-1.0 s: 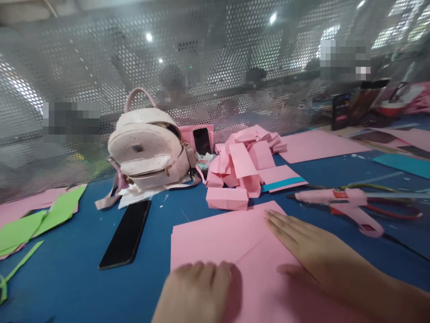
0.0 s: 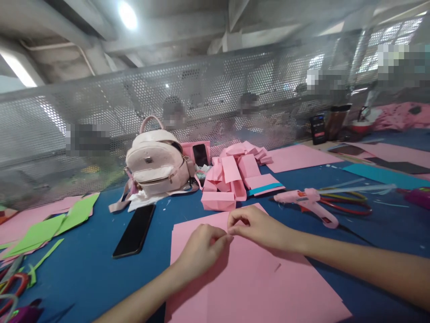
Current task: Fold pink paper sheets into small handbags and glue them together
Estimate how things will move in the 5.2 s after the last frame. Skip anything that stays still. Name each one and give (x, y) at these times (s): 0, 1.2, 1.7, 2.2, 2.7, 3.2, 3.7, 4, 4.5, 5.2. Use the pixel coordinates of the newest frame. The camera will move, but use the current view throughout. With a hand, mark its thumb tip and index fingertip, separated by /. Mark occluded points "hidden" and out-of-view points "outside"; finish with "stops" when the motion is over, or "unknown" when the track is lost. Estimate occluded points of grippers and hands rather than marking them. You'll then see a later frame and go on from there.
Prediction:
pink paper sheet with folded edge: (243, 274) (247, 272) (247, 270) (247, 272) (251, 279) (256, 290) (250, 294) (257, 294) (258, 284) (260, 282)
left hand: (232, 235)/(219, 254) (233, 240)/(223, 264) (201, 272)/(192, 302) unknown
right hand: (232, 232)/(235, 237) (238, 231)/(249, 232) (246, 220)/(260, 222) (252, 221)/(263, 225) (245, 227)/(250, 232) (238, 249)/(241, 251) (243, 237)/(241, 238) (239, 251)/(235, 253) (257, 227)/(252, 226) (247, 231)/(241, 237)

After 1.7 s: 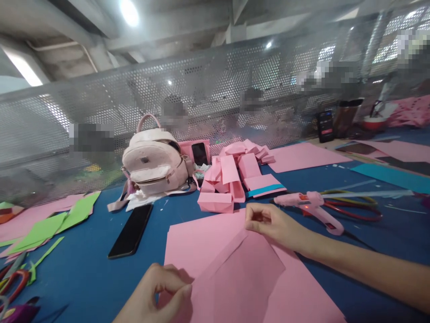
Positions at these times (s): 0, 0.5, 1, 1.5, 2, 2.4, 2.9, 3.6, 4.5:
pink paper sheet with folded edge: (239, 280) (239, 280) (243, 288) (246, 302) (240, 306) (247, 307) (249, 296) (252, 293) (230, 296)
right hand: (240, 225)/(255, 227) (247, 225)/(259, 230) (239, 232)/(244, 237) (230, 255)/(233, 259) (235, 243)/(234, 244) (230, 259)/(225, 261) (251, 234)/(247, 232) (240, 237)/(234, 242) (255, 234)/(262, 240)

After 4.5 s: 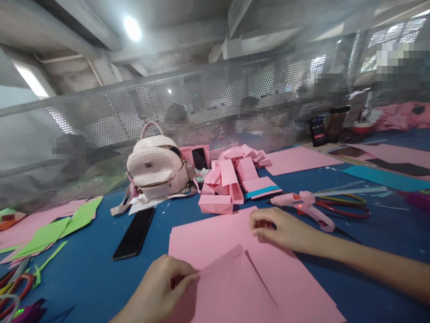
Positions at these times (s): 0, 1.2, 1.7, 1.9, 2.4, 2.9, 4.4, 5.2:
pink paper sheet with folded edge: (232, 289) (243, 282) (255, 258) (236, 252) (230, 267) (246, 275) (249, 290) (238, 262)
small folded pink paper bag: (216, 205) (216, 205) (216, 205) (216, 205) (216, 205) (216, 205) (213, 204) (210, 213)
left hand: (197, 271)/(190, 296) (187, 251)/(179, 276) (210, 227)/(216, 222) (216, 220)/(219, 221) (223, 230)/(225, 233) (235, 238)/(234, 237) (216, 269)/(219, 259) (224, 233)/(220, 246)
right hand: (253, 231)/(260, 237) (258, 232)/(267, 239) (265, 251)/(274, 259) (265, 306)/(272, 318) outside (232, 233)/(234, 232) (229, 208)/(222, 210) (226, 235)/(233, 243)

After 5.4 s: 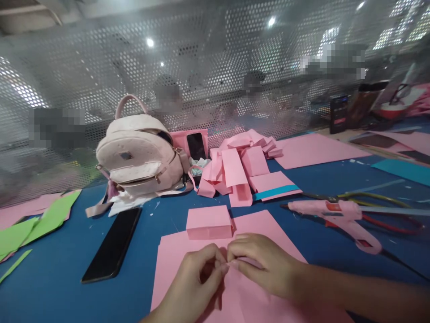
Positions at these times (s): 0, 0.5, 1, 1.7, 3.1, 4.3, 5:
pink paper sheet with folded edge: (249, 298) (250, 299) (252, 306) (258, 305) (261, 301) (252, 289) (235, 285)
left hand: (230, 260)/(224, 276) (230, 263)/(226, 281) (226, 263)/(224, 280) (234, 261)/(221, 274) (234, 275)/(211, 283) (233, 279)/(214, 287) (220, 294)/(205, 277)
right hand: (234, 260)/(240, 273) (236, 262)/(240, 273) (231, 259)/(242, 270) (233, 261)/(237, 266) (236, 274)/(253, 263) (242, 274)/(238, 264) (233, 245)/(231, 240)

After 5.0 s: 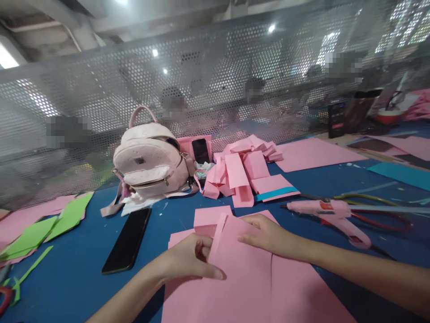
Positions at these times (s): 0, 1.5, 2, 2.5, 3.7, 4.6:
pink paper sheet with folded edge: (239, 274) (232, 301) (233, 298) (231, 293) (228, 290) (220, 284)
left hand: (226, 280)/(213, 267) (236, 265)/(222, 280) (234, 264)/(222, 284) (234, 266)/(224, 277) (233, 267)/(226, 260) (219, 255)/(208, 262)
right hand: (236, 240)/(234, 237) (239, 270)/(252, 278) (239, 267)/(248, 281) (238, 261)/(247, 268) (233, 251)/(248, 257) (236, 256)/(247, 259)

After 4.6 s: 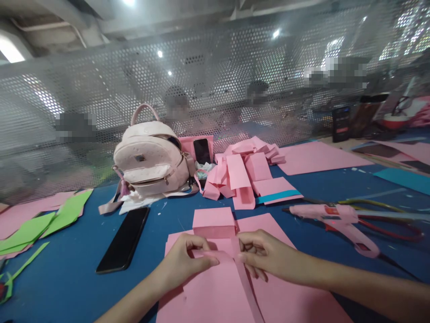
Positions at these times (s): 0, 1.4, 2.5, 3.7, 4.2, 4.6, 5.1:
pink paper sheet with folded edge: (218, 289) (219, 277) (219, 270) (217, 268) (217, 270) (218, 260) (232, 278)
left hand: (218, 258)/(206, 265) (213, 239)/(217, 239) (209, 237)/(210, 240) (211, 241)/(197, 248) (212, 239)/(192, 256) (201, 232)/(181, 242) outside
right hand: (236, 260)/(248, 263) (234, 247)/(244, 249) (235, 253)/(244, 253) (236, 254)/(245, 253) (235, 253)/(245, 250) (238, 259)/(236, 259) (242, 248)/(242, 243)

